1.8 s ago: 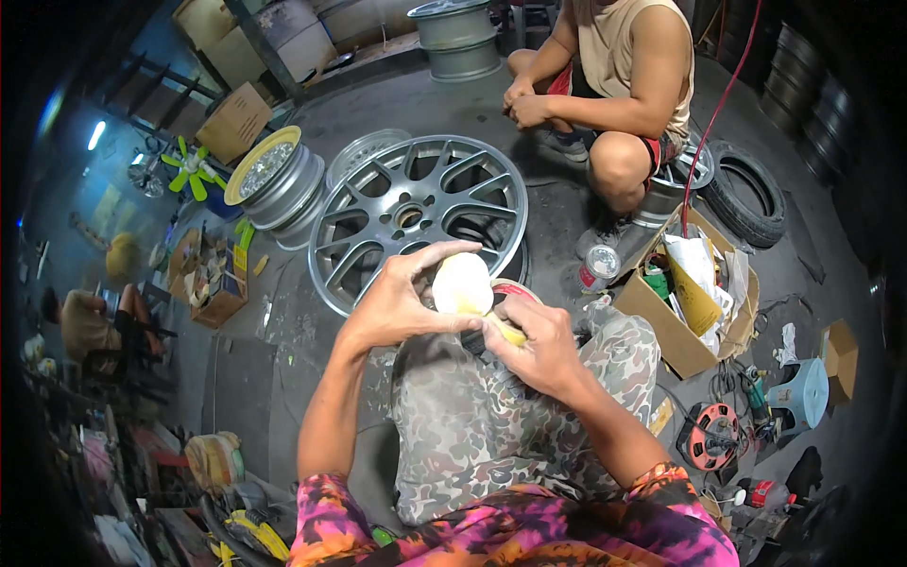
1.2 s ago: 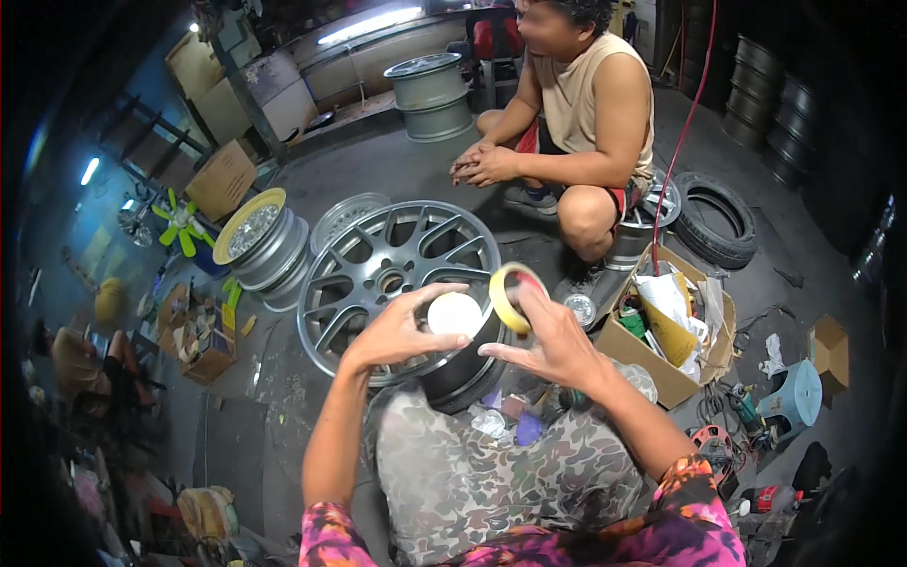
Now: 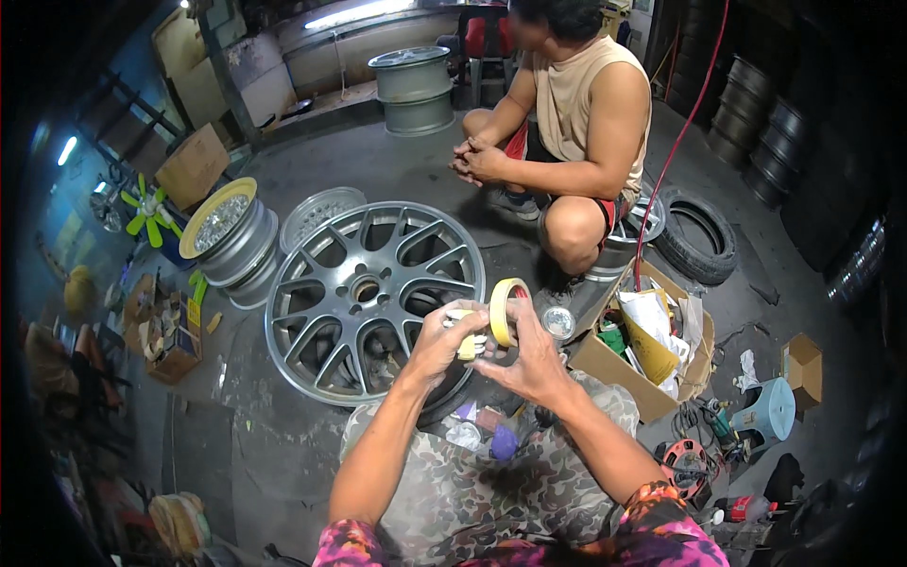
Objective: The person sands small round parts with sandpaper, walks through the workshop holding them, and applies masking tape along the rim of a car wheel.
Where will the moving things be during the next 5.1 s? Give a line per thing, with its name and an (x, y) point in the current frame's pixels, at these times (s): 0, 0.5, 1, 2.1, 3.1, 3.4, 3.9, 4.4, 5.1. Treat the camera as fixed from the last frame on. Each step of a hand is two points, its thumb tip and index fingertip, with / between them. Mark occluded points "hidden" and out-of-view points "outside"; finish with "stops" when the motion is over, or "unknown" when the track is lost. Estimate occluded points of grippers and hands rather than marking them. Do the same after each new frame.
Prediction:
stack of white round wheel center caps: (469, 337) (472, 342) (473, 341) (453, 326) (444, 318) (456, 305) (460, 301) (456, 304) (436, 285)
roll of yellow masking tape: (509, 312) (504, 316) (505, 316) (495, 321) (490, 338) (489, 347) (484, 345) (490, 355) (439, 151)
left hand: (482, 315)/(487, 312) (477, 295)/(497, 314) (478, 305)/(493, 312) (477, 326)/(476, 307) (443, 317)/(446, 290) (462, 312)/(450, 284) (473, 319)/(455, 279) (470, 318)/(452, 283) (445, 296)/(426, 266)
right hand: (480, 362)/(501, 308) (482, 360)/(496, 311) (484, 361)/(497, 312) (485, 348)/(494, 314) (489, 342)/(495, 356) (487, 334)/(487, 355) (490, 325)/(483, 350) (482, 334)/(477, 352) (451, 172)/(463, 144)

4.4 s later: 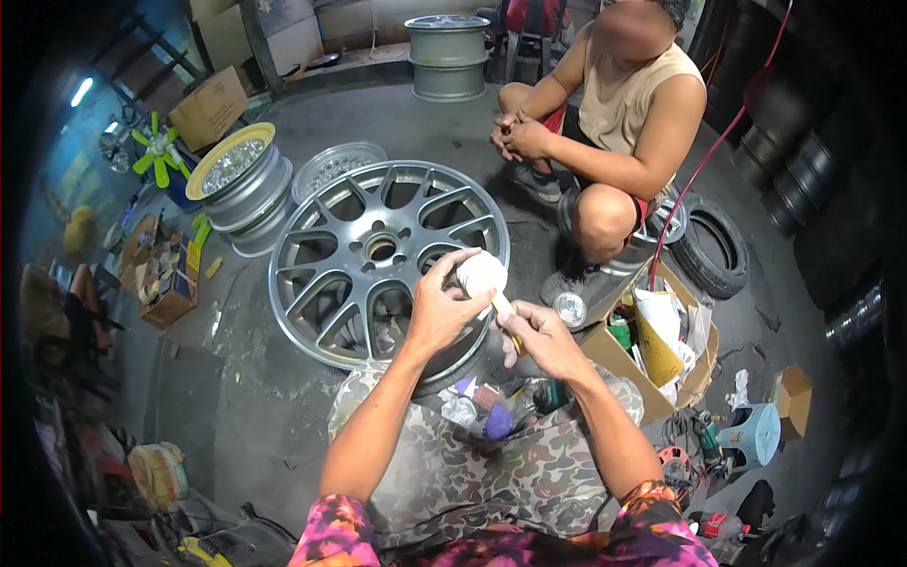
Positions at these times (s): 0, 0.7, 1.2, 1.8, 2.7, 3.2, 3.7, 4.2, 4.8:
stack of white round wheel center caps: (480, 276) (461, 254) (451, 258) (256, 309) (561, 192) (502, 347) (475, 442) (447, 473) (340, 325)
roll of yellow masking tape: (513, 335) (516, 109) (500, 112) (492, 258) (513, 369) (518, 376) stops
left hand: (493, 293)/(479, 254) (470, 267)/(453, 233) (458, 271)/(438, 232) (265, 337)/(231, 288) (546, 256)/(480, 72) (488, 360)/(500, 306) (476, 480)/(494, 430) (456, 510)/(472, 468) (353, 329)/(371, 316)
right hand: (505, 312)/(496, 329) (504, 137)/(520, 111) (475, 135)/(496, 116) (495, 276)/(492, 246) (517, 378)/(523, 376) (591, 347)/(604, 337) (584, 358)/(591, 345) (555, 350)/(565, 340) (575, 287)/(578, 291)

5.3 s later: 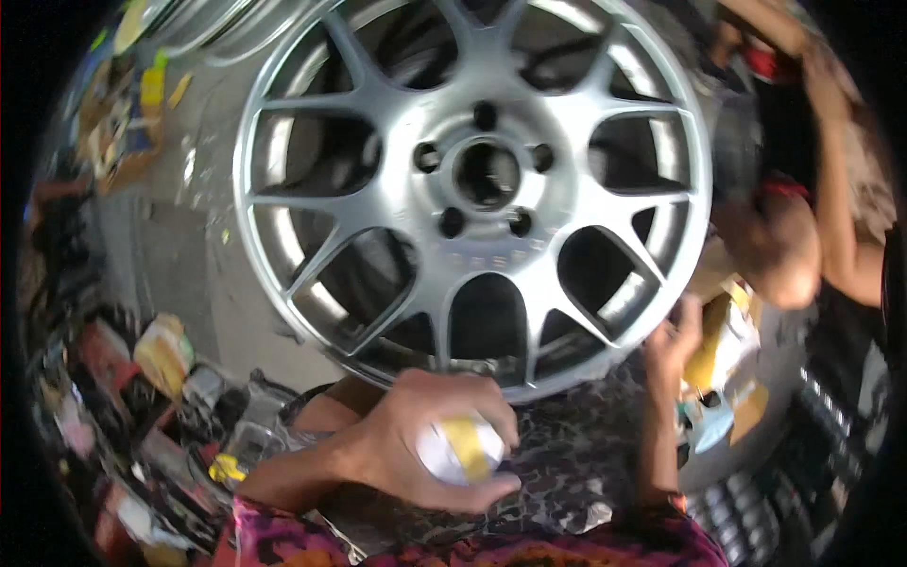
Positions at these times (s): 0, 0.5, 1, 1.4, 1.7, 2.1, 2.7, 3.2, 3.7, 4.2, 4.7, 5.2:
stack of white round wheel center caps: (459, 448) (582, 488) (554, 537) (583, 564) outside outside (568, 531) (603, 540) (580, 558) (722, 513) (801, 462) (843, 450)
left hand: (504, 481)/(514, 443) (583, 518)/(602, 454) (519, 537)/(551, 515) outside/(584, 541) outside/(577, 561) outside/(496, 558) (248, 420)/(242, 416) (614, 440)/(595, 439) (596, 379)/(577, 358) (741, 361)/(726, 348) (786, 357)/(773, 345) (847, 416)/(836, 422)
right hand: (660, 306)/(664, 295) (584, 455)/(585, 445) outside/(550, 540) outside/(573, 566) outside/(549, 558) outside/(474, 553) (559, 547)/(576, 519) (602, 551)/(593, 540) (576, 566)/(567, 561) (562, 537)/(549, 533) (801, 464)/(798, 464) (839, 451)/(842, 455)

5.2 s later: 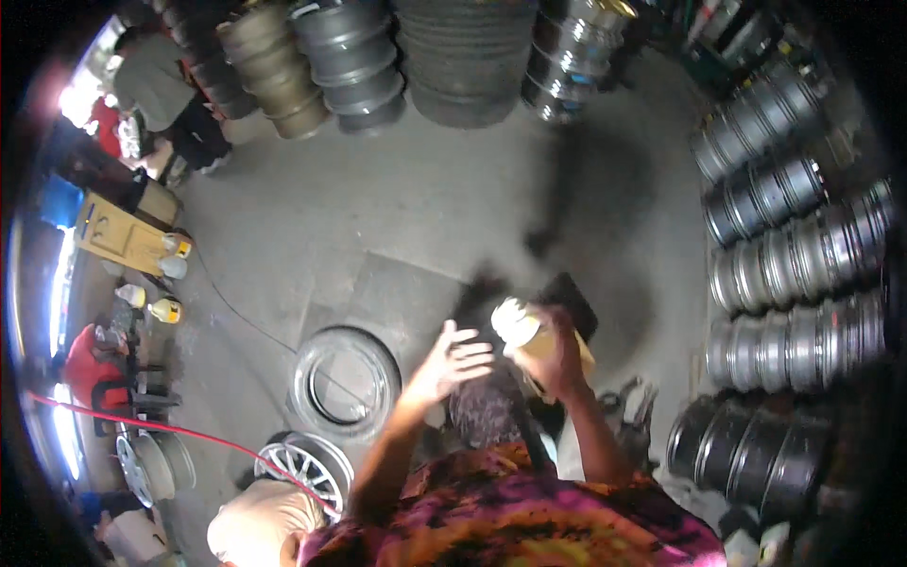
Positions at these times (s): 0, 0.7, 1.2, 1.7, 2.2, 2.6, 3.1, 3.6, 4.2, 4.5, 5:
stack of white round wheel center caps: (516, 323) (446, 244) (612, 114) (657, 75) (685, 53) (706, 55) (712, 52) (744, 63) (764, 86) (781, 96) (800, 118)
left hand: (450, 324)/(476, 335) (445, 226)/(442, 229) (617, 114)/(617, 113) (658, 93)/(652, 96) (684, 48)/(684, 52) (706, 51)/(703, 54) (713, 49)/(712, 55) (744, 63)/(742, 64) (766, 84)/(762, 85) (781, 94)/(780, 97) (801, 117)/(799, 120)
right hand: (513, 349)/(532, 310) (609, 220)/(615, 215) (649, 269)/(647, 276) (704, 154)/(704, 158) (690, 169)/(687, 176) (704, 127)/(703, 132) (707, 91)/(707, 95) (731, 102)/(731, 106) (754, 115)/(753, 119) (762, 118)/(761, 122) (787, 150)/(786, 152)

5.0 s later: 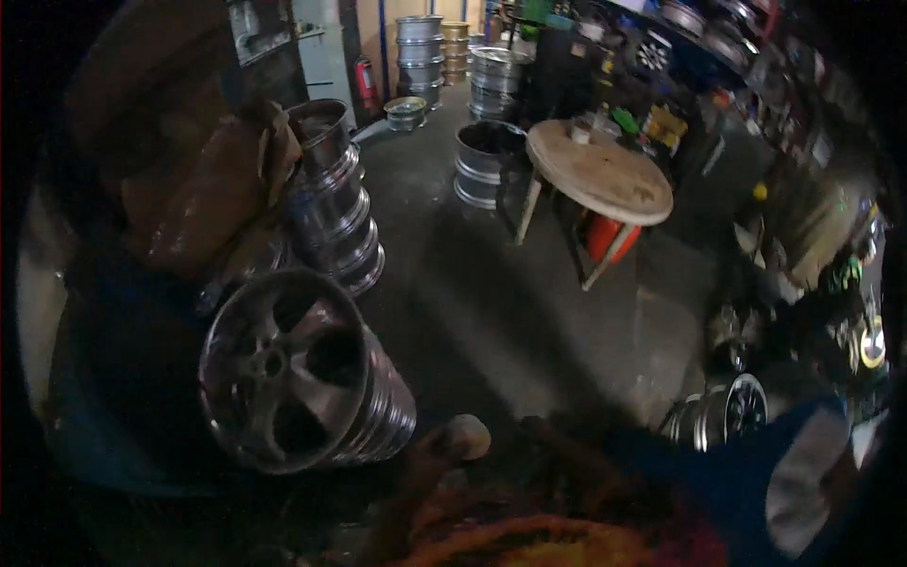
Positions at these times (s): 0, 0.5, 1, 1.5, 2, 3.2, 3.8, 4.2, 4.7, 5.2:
stack of white round wheel center caps: (466, 438) (446, 204) (444, 114) (422, 71) (436, 50) (464, 24) (480, 23) (490, 25) (484, 20) (483, 20)
left hand: (468, 442)/(462, 426) (448, 202)/(438, 206) (446, 111)/(440, 117) (423, 70)/(420, 75) (437, 49)/(434, 51) (463, 23)/(463, 26) (479, 22)/(479, 24) (490, 24)/(489, 26) (485, 19)/(483, 21) (483, 19)/(482, 21)
right hand: (514, 427)/(513, 424) (545, 350)/(547, 357) (502, 214)/(505, 220) (481, 170)/(485, 175) (461, 125)/(462, 130) (488, 66)/(489, 69) (500, 76)/(502, 79) (515, 57)/(516, 59) (510, 48)/(510, 50) (514, 45)/(515, 46)

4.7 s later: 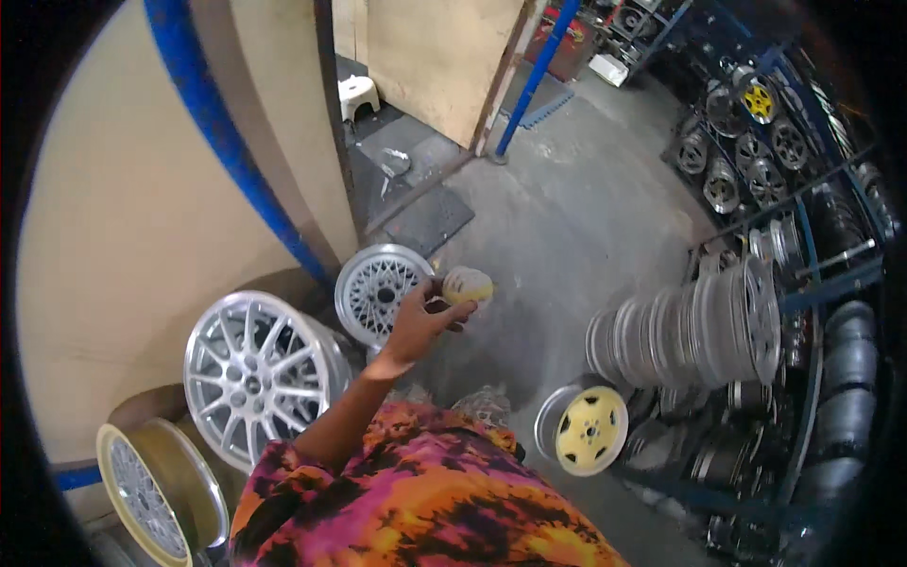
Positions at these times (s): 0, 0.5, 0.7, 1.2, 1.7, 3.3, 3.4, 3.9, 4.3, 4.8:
stack of white round wheel center caps: (466, 291) (527, 146) (479, 115) (382, 43) (318, 39) (199, 128) (206, 159) (217, 194) (221, 201) (210, 176)
left hand: (469, 305)/(461, 282) (528, 160)/(516, 157) (485, 128)/(471, 132) (387, 53)/(375, 63) (323, 44)/(317, 59) (202, 130)/(202, 144) (208, 161)/(214, 172) (216, 200)/(227, 206) (222, 205)/(230, 211) (234, 144)/(234, 149)
right hand: (519, 460)/(517, 452) (607, 288)/(606, 292) (569, 168)/(571, 172) (416, 90)/(411, 86) (338, 45)/(319, 40) (205, 94)/(195, 106) (220, 99)/(215, 105) (293, 60)/(296, 59) (295, 63)/(299, 63) (285, 74)/(288, 73)

